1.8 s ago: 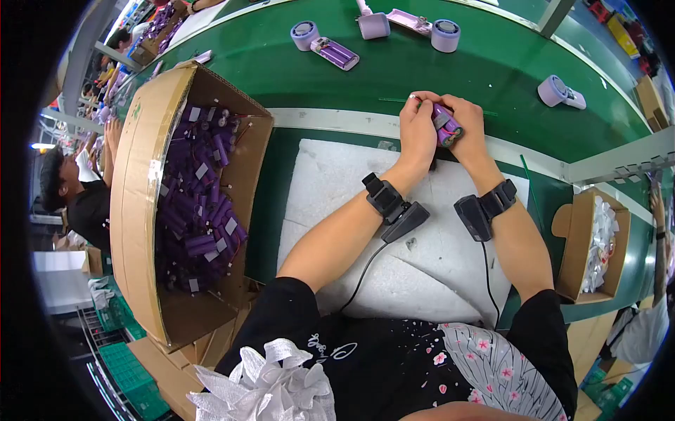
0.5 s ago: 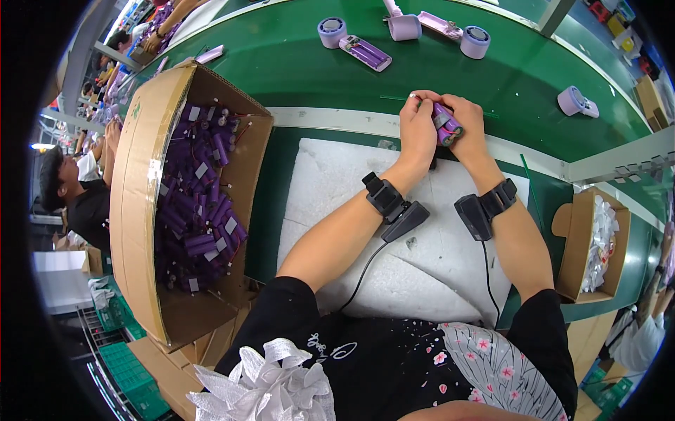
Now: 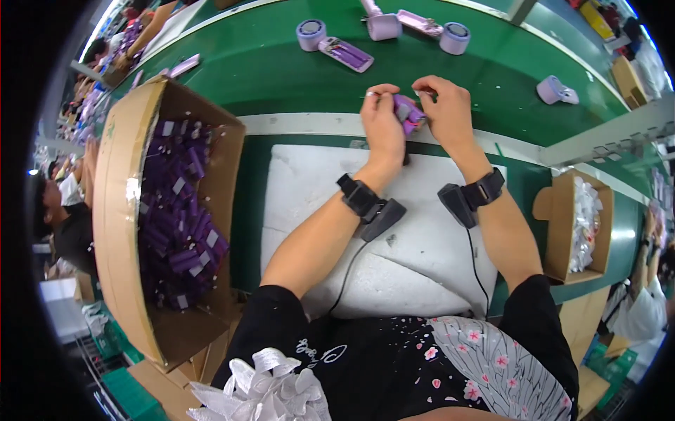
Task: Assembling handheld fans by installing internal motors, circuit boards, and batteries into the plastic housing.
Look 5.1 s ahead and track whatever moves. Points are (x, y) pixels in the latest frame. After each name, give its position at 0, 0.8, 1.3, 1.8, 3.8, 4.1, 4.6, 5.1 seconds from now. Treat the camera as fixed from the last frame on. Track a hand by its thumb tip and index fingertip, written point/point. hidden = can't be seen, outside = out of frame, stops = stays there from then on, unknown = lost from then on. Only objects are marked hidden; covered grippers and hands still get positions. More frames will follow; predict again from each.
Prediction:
purple two-cell battery pack: (408, 114) (448, 121) (446, 121) (437, 105) (437, 232) (432, 243) (440, 256) (443, 246)
lilac handheld fan housing: (436, 29) (466, 27) hidden hidden (429, 239) (423, 234) (411, 225) (410, 226)
lilac handheld fan housing: (380, 18) (380, 18) (389, 27) (533, 194) (528, 207) stops
left hand: (389, 92)/(398, 89) (420, 97)/(431, 98) (419, 98)/(429, 97) (411, 83)/(425, 82) (406, 232)/(405, 206) (407, 233)/(405, 211) (409, 233)/(406, 217) (409, 227)/(407, 213)
right hand: (422, 97)/(420, 87) (460, 32)/(466, 21) (423, 15)/(430, 9) (544, 185)/(546, 158) (434, 226)/(437, 212) (425, 232)/(427, 226) (431, 245)/(431, 236) (432, 234)/(434, 229)

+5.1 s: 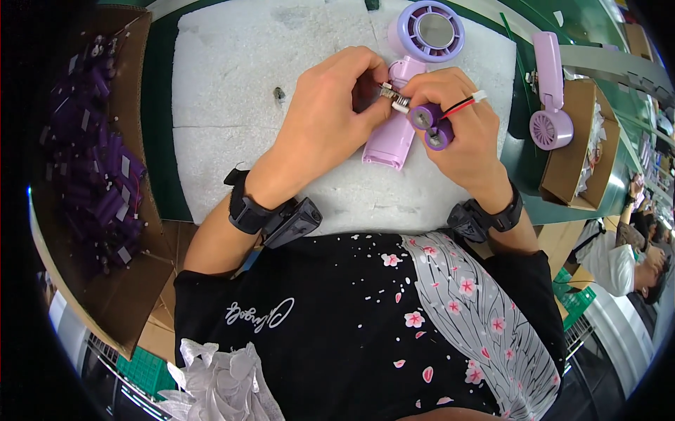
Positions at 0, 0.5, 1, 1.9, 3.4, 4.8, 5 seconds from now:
purple two-cell battery pack: (431, 125) (442, 112) (446, 105) (448, 106) (459, 134) (464, 188) (461, 190)
lilac handheld fan housing: (407, 82) (408, 81) (409, 80) (407, 84) (413, 89) (409, 106) (410, 106)
left hand: (381, 99)/(377, 80) (388, 92)/(379, 78) (386, 91)/(377, 78) (382, 105)/(390, 90) (388, 118)/(424, 75) (380, 153)/(403, 111) (379, 143)/(396, 120)
right hand: (413, 110)/(421, 102) (412, 94)/(432, 86) (415, 90)/(432, 79) (417, 96)/(429, 82) (427, 115)/(438, 104) (433, 154)/(451, 156) (431, 166)/(442, 151)

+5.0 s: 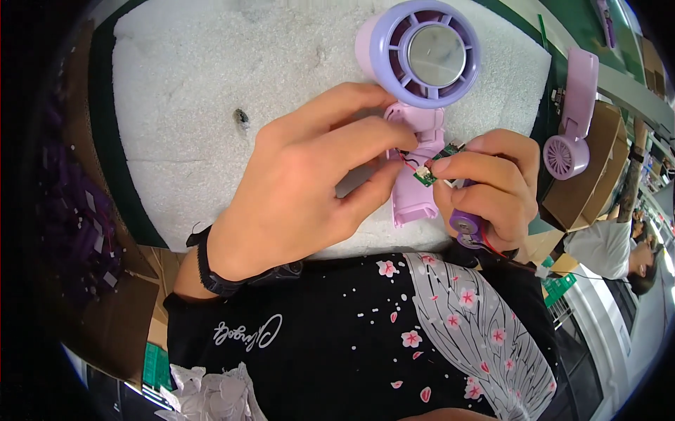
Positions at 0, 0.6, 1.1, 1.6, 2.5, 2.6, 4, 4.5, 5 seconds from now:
purple two-cell battery pack: (467, 227) (458, 190) (418, 136) (421, 56) (415, 51) (412, 55) (435, 39) (359, 45) (372, 51)
lilac handheld fan housing: (418, 121) (413, 119) (392, 92) (216, 26) hidden hidden hidden hidden hidden
left hand: (377, 165)/(400, 142) (378, 156)/(397, 140) (369, 113)/(392, 88) (197, 59)/(200, 8) unknown
right hand: (436, 190)/(452, 184) (427, 160)/(445, 156) (395, 122)/(409, 116) (396, 54)/(405, 48) (391, 49)/(398, 47) (390, 52)/(397, 50) (423, 37)/(430, 40) (324, 53)/(337, 37) (339, 53)/(357, 42)

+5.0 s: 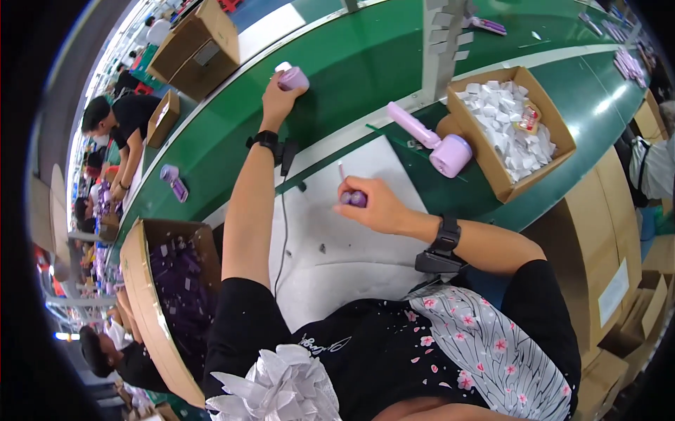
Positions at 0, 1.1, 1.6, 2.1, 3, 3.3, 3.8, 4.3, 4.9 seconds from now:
purple two-cell battery pack: (354, 198) (400, 200) (402, 224) (402, 216) (398, 222) (405, 195) (407, 209) (406, 224) (400, 225)
lilac handheld fan housing: (291, 78) (388, 203) (400, 200) (399, 199) (394, 201) (393, 201) (392, 211) (396, 217) (391, 213)
left hand: (303, 86)/(282, 70) (368, 232)/(359, 214) (371, 237)/(372, 220) (365, 236)/(369, 219) (363, 238)/(364, 221) (358, 221)/(357, 199) (347, 228)/(349, 214) (359, 249)/(360, 232) (358, 249)/(361, 232)
right hand: (338, 207)/(346, 198) (381, 212)/(391, 198) (390, 221)/(385, 213) (390, 222)/(382, 207) (383, 224)/(380, 209) (384, 217)/(389, 199) (389, 226)/(394, 211) (387, 239)/(380, 227) (379, 232)/(376, 226)

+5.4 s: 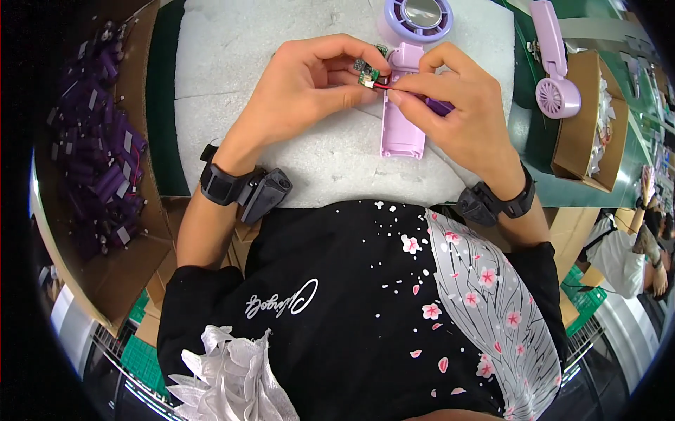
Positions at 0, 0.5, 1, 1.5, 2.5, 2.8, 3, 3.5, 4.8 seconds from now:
purple two-cell battery pack: (439, 105) (456, 116) (456, 115) (461, 107) (463, 104) (463, 103) (461, 105) (466, 104) (468, 110)
lilac handheld fan housing: (407, 67) (419, 73) (419, 72) (419, 71) (425, 66) (416, 74) stops
left hand: (365, 95)/(380, 67) (376, 96)/(392, 69) (376, 101)/(391, 71) (379, 97)/(395, 62) (384, 85)/(403, 61) (379, 89)/(400, 68) (378, 89)/(400, 69) (390, 98)/(408, 57) (388, 94)/(417, 63)
right hand: (403, 96)/(402, 84) (417, 106)/(416, 95) (420, 107)/(417, 94) (419, 99)/(419, 89) (416, 87)/(428, 53) (417, 90)/(429, 58) (415, 92)/(428, 61) (423, 89)/(436, 66) (430, 93)/(435, 75)

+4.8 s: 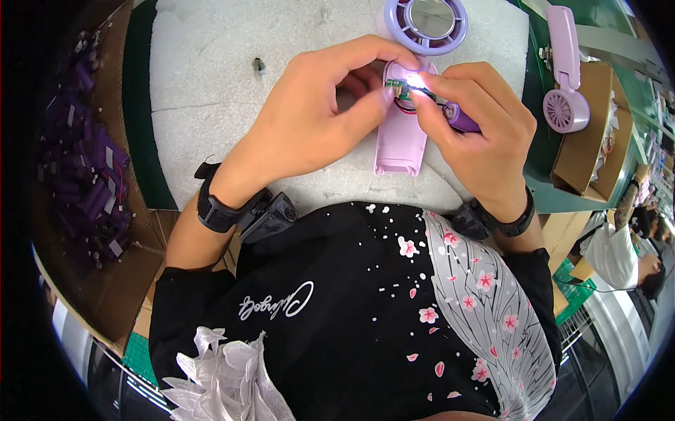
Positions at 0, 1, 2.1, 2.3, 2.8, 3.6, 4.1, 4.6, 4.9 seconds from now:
purple two-cell battery pack: (461, 117) (440, 137) (421, 144) (401, 136) (392, 128) (395, 123) (382, 112) (385, 132) (380, 131)
lilac handheld fan housing: (409, 74) (386, 54) (390, 56) (388, 56) (388, 57) (391, 62) (379, 50) (384, 79) (379, 79)
left hand: (381, 99)/(412, 67) (358, 76)/(387, 46) (370, 84)/(395, 53) (369, 83)/(395, 55) (367, 83)/(396, 56) (374, 111)/(400, 61) (365, 109)/(387, 55) (366, 132)/(384, 79) (364, 123)/(382, 76)
right hand: (423, 97)/(430, 81) (453, 172)/(408, 78) (436, 191)/(415, 89) (413, 173)/(403, 94) (404, 156)/(400, 108) (404, 156)/(410, 125) (382, 144)/(388, 80) (388, 120)/(389, 100) (389, 153)/(380, 113)

